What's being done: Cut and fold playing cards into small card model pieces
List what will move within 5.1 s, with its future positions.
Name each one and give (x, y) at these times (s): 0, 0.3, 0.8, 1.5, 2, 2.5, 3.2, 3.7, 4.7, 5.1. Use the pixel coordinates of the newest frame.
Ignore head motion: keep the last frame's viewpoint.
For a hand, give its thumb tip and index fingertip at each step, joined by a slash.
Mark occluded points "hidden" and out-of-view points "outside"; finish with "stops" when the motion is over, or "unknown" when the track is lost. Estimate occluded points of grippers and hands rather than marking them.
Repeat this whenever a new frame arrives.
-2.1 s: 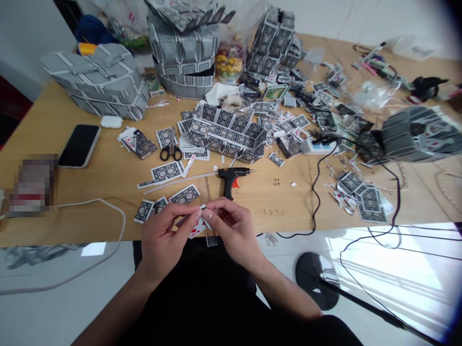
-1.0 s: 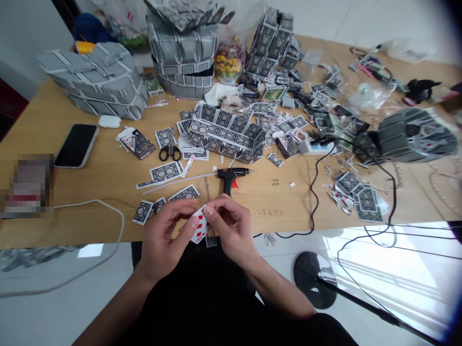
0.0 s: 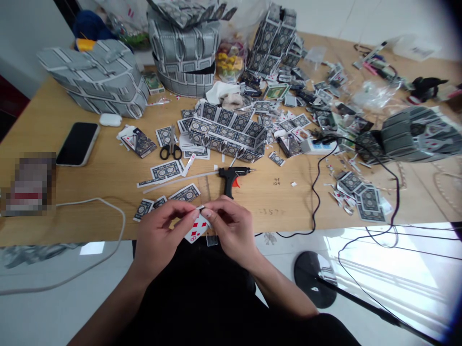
eight of diamonds playing card: (197, 226) (196, 225) (193, 221) (196, 223) (195, 224) (193, 225) (195, 223) (197, 237) (197, 251) (197, 248)
left hand: (194, 211)/(195, 211) (196, 210)/(196, 211) (191, 205)/(191, 206) (193, 207)/(192, 208) (192, 211)/(192, 213) (192, 210)/(192, 212) (191, 210)/(188, 211) (191, 224)/(191, 220) (196, 225)/(184, 247) (202, 226)/(184, 243)
right hand: (202, 210)/(200, 211) (203, 209)/(199, 211) (194, 219)/(199, 208) (199, 216)/(202, 212) (199, 216)/(209, 222) (196, 217)/(209, 225) (205, 215)/(203, 218) (205, 232)/(206, 232) (196, 241)/(201, 243) (196, 237)/(202, 238)

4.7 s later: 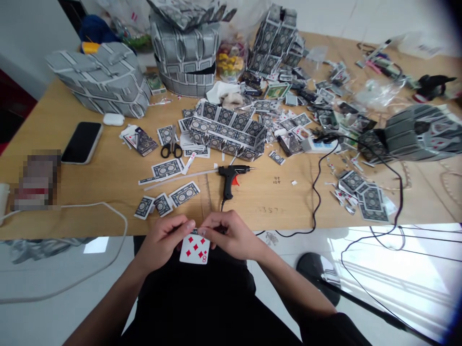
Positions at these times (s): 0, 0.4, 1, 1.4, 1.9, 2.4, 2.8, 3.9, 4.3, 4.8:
eight of diamonds playing card: (196, 246) (196, 244) (198, 238) (199, 239) (197, 243) (197, 242) (196, 243) (197, 239) (207, 250) (205, 249)
left hand: (194, 222)/(183, 243) (200, 223)/(183, 239) (198, 215)/(184, 233) (200, 214)/(185, 232) (200, 218)/(193, 235) (200, 218)/(190, 236) (199, 219)/(189, 237) (200, 216)/(195, 230) (199, 230)/(195, 239) (193, 230)/(189, 240)
right hand: (195, 237)/(199, 239) (194, 232)/(201, 234) (201, 215)/(211, 225) (201, 221)/(208, 226) (202, 225)/(208, 231) (204, 226)/(209, 230) (199, 230)/(210, 229) (201, 225)/(206, 229) (210, 231)/(212, 236) (212, 232)/(213, 238)

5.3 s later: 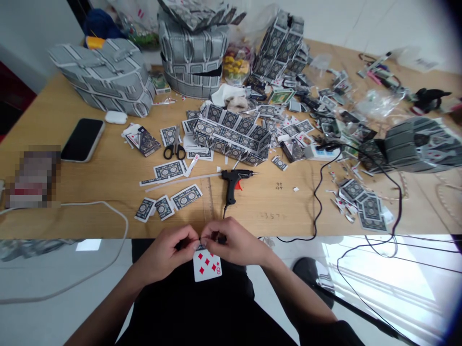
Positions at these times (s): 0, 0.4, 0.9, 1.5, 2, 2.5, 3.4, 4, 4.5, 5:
eight of diamonds playing card: (206, 262) (201, 262) (206, 261) (210, 231) (213, 216) (211, 216) (185, 233) (186, 215) (186, 210) (197, 203)
black patterned playing card strip: (186, 196) (186, 196) (186, 196) (186, 196) (189, 193) (187, 215) (193, 231) (197, 219) (199, 212) (198, 215)
left hand: (196, 242)/(191, 251) (192, 239)/(188, 248) (196, 242)/(193, 249) (186, 216)/(178, 235) (190, 194)/(188, 191) (191, 215)/(188, 208) (193, 212)/(195, 225) (192, 220)/(186, 205) (199, 222)/(193, 216) (194, 216)/(180, 198)
right hand: (204, 245)/(202, 248) (209, 242)/(208, 246) (204, 244)/(208, 248) (217, 213)/(219, 223) (226, 201)/(224, 210) (220, 204)/(216, 207) (193, 234)/(203, 236) (197, 225)/(203, 223) (201, 218)/(206, 223) (194, 227)/(197, 222)

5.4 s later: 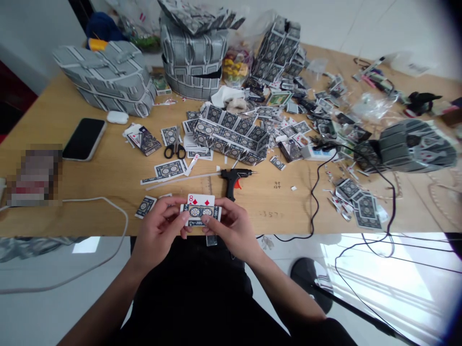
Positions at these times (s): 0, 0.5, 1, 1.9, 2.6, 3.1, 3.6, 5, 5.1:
right hand: (202, 218)/(204, 208) (203, 219)/(208, 193) stops

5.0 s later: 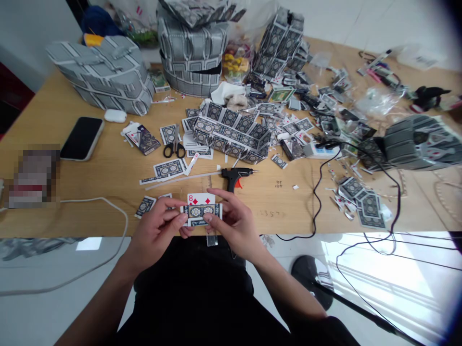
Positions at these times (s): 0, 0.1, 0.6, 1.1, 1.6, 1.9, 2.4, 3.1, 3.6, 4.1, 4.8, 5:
left hand: (187, 217)/(185, 208) (187, 216)/(185, 206) (199, 220)/(186, 194) (198, 221)/(187, 203) (196, 222)/(187, 207) (196, 221)/(187, 207) (197, 222)/(189, 208) (198, 223)/(189, 210) (195, 218)/(183, 199) (197, 217)/(187, 208) (189, 213)/(192, 228) (190, 213)/(193, 228)

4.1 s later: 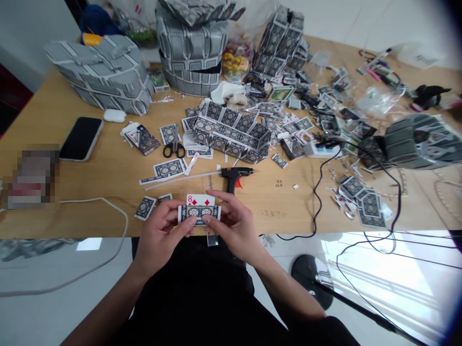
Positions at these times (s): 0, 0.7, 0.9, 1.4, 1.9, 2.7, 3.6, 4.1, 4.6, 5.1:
left hand: (197, 217)/(187, 208) (189, 213)/(193, 228) (190, 213)/(193, 228) (196, 218)/(194, 216) (195, 217)/(193, 221) (195, 215)/(192, 222) (194, 210)/(194, 211) (195, 215)/(191, 219) (192, 211)/(191, 213) (190, 211)/(190, 213)
right hand: (202, 219)/(205, 194) (202, 219)/(205, 194) (201, 220)/(204, 194) (203, 218)/(206, 193) (202, 219)/(205, 194) (200, 221)/(203, 196) (201, 219)/(201, 201) (202, 216)/(203, 195) (202, 215)/(200, 210) (201, 216)/(199, 209)

